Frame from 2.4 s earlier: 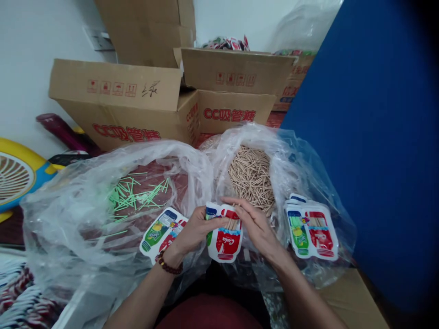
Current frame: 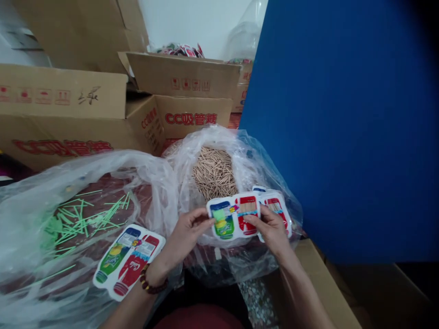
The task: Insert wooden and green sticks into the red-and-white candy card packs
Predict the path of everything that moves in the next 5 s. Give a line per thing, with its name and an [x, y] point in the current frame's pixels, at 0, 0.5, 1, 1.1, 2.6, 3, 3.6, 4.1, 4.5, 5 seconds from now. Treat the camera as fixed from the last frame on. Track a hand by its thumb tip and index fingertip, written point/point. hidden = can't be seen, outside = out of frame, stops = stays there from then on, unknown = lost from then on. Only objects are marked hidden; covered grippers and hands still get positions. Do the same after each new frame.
red-and-white candy card pack: [234, 217] [272, 217] stops
red-and-white candy card pack: [129, 260] [129, 260] [129, 260] [129, 260] [129, 260] [129, 260] [110, 260] [99, 265] [104, 270] [113, 274]
bunch of wooden sticks: [248, 207] [278, 210] hidden hidden hidden hidden hidden hidden hidden hidden
left hand: [216, 220]/[219, 212] [166, 223]/[170, 217] [88, 230]/[92, 232] [90, 231]/[94, 234] [107, 248]/[114, 242] [103, 247]/[108, 245] [87, 251]/[98, 251] [78, 259]/[86, 253] [81, 259]/[89, 258] [91, 260]/[96, 263]
right hand: [248, 217]/[247, 208] [277, 211]/[289, 202] [187, 211]/[182, 205] [163, 222]/[158, 221] unknown

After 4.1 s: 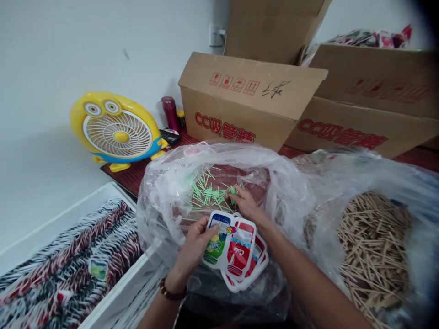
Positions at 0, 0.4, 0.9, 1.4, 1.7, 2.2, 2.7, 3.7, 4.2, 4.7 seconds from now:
red-and-white candy card pack: [230, 243] [232, 251] [238, 261] [239, 266] [240, 266] [253, 281] [270, 298] [323, 318] outside [350, 326]
bunch of green sticks: [233, 193] [234, 194] [240, 194] [252, 199] [247, 220] [283, 220] [308, 243] [319, 281] hidden hidden
left hand: [220, 226]/[221, 224] [222, 228]/[222, 229] [228, 235]/[225, 238] [230, 234]/[227, 236] [237, 234]/[233, 236] [248, 243]/[241, 256] [268, 252]/[255, 267] [310, 268]/[303, 272] [330, 284]/[322, 288] [344, 299]/[336, 290]
right hand: [230, 195]/[227, 195] [233, 194]/[229, 196] [236, 192]/[232, 196] [249, 194]/[247, 194] [244, 223]/[248, 230] [274, 219]/[272, 224] [314, 234]/[307, 231] [341, 290]/[319, 268] [357, 296]/[329, 283] [371, 308]/[350, 282]

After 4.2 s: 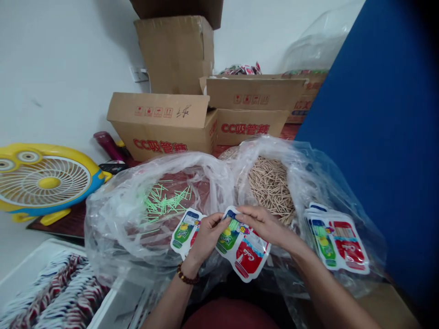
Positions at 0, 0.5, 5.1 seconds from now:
red-and-white candy card pack: [243, 244] [245, 239] [262, 248]
right hand: [237, 218]/[231, 220] [248, 221]/[241, 214] [262, 248]/[259, 242]

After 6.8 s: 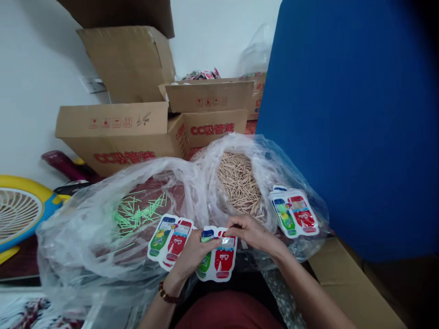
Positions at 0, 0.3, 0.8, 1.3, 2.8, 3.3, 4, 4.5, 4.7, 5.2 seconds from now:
red-and-white candy card pack: [217, 254] [213, 253] [207, 251] [209, 252] [210, 252] stops
bunch of wooden sticks: hidden hidden hidden hidden [245, 197] [245, 198] [239, 201] [249, 196] [245, 202] [239, 206]
left hand: [224, 241]/[221, 242] [219, 241]/[215, 244] [211, 237]/[206, 246] [214, 236]/[210, 246] [214, 237]/[211, 245] [217, 237]/[213, 244] stops
right hand: [226, 232]/[228, 237] [219, 232]/[224, 237] [231, 211]/[229, 214] [240, 204]/[240, 204] [244, 198]/[242, 202] [245, 198]/[240, 197] [241, 207]/[236, 208] [247, 194]/[244, 198] [244, 200]/[240, 200] [237, 208]/[235, 206]

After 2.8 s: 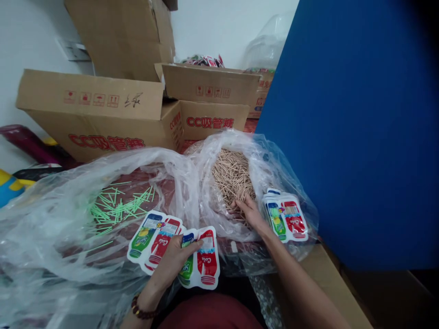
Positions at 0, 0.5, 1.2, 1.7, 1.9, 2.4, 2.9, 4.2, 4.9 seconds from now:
red-and-white candy card pack: [199, 258] [201, 259] [200, 258] [200, 258] [201, 259] [201, 261] [204, 261] [213, 246] [209, 237]
bunch of wooden sticks: [240, 198] [239, 200] [232, 202] [243, 198] [239, 203] [233, 208] [247, 200] [227, 214] [219, 222]
left hand: [204, 241]/[200, 249] [207, 242]/[203, 249] [206, 243]/[202, 250] [205, 242]/[202, 250] [206, 243]/[202, 250] [208, 243]/[204, 250] [210, 244]/[207, 251] [221, 234]/[221, 233] [214, 223]/[212, 228]
right hand: [239, 200]/[236, 203] [239, 199]/[234, 198] [234, 208]/[228, 209] [242, 196]/[238, 199] [239, 202]/[234, 202] [231, 210]/[229, 207] [245, 196]/[243, 200] [224, 216]/[220, 215] [219, 230]/[215, 218]

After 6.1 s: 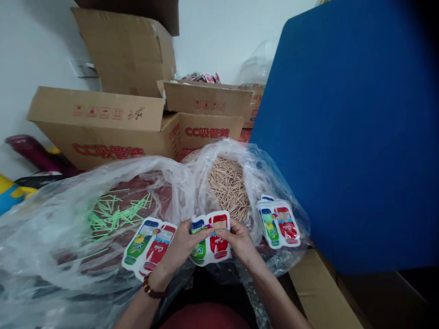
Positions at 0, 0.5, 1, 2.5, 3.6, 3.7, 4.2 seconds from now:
red-and-white candy card pack: [210, 238] [279, 224] [279, 228] hidden hidden hidden hidden
red-and-white candy card pack: [149, 247] [149, 247] [149, 247] [149, 247] [140, 241] [138, 242] [84, 246]
bunch of green sticks: hidden hidden hidden [101, 219] [147, 200] [148, 201] [140, 205]
left hand: [214, 230]/[213, 229] [208, 234]/[211, 236] [136, 240]/[136, 237] [134, 242]/[135, 237] [120, 234]/[128, 232] [118, 235]/[125, 232] [61, 253]/[63, 251]
right hand: [219, 231]/[218, 222] [281, 215]/[290, 208] [240, 217]/[238, 207] [79, 224]/[81, 220] [145, 205]/[144, 207] [145, 207]/[145, 207] [144, 209]/[142, 212]

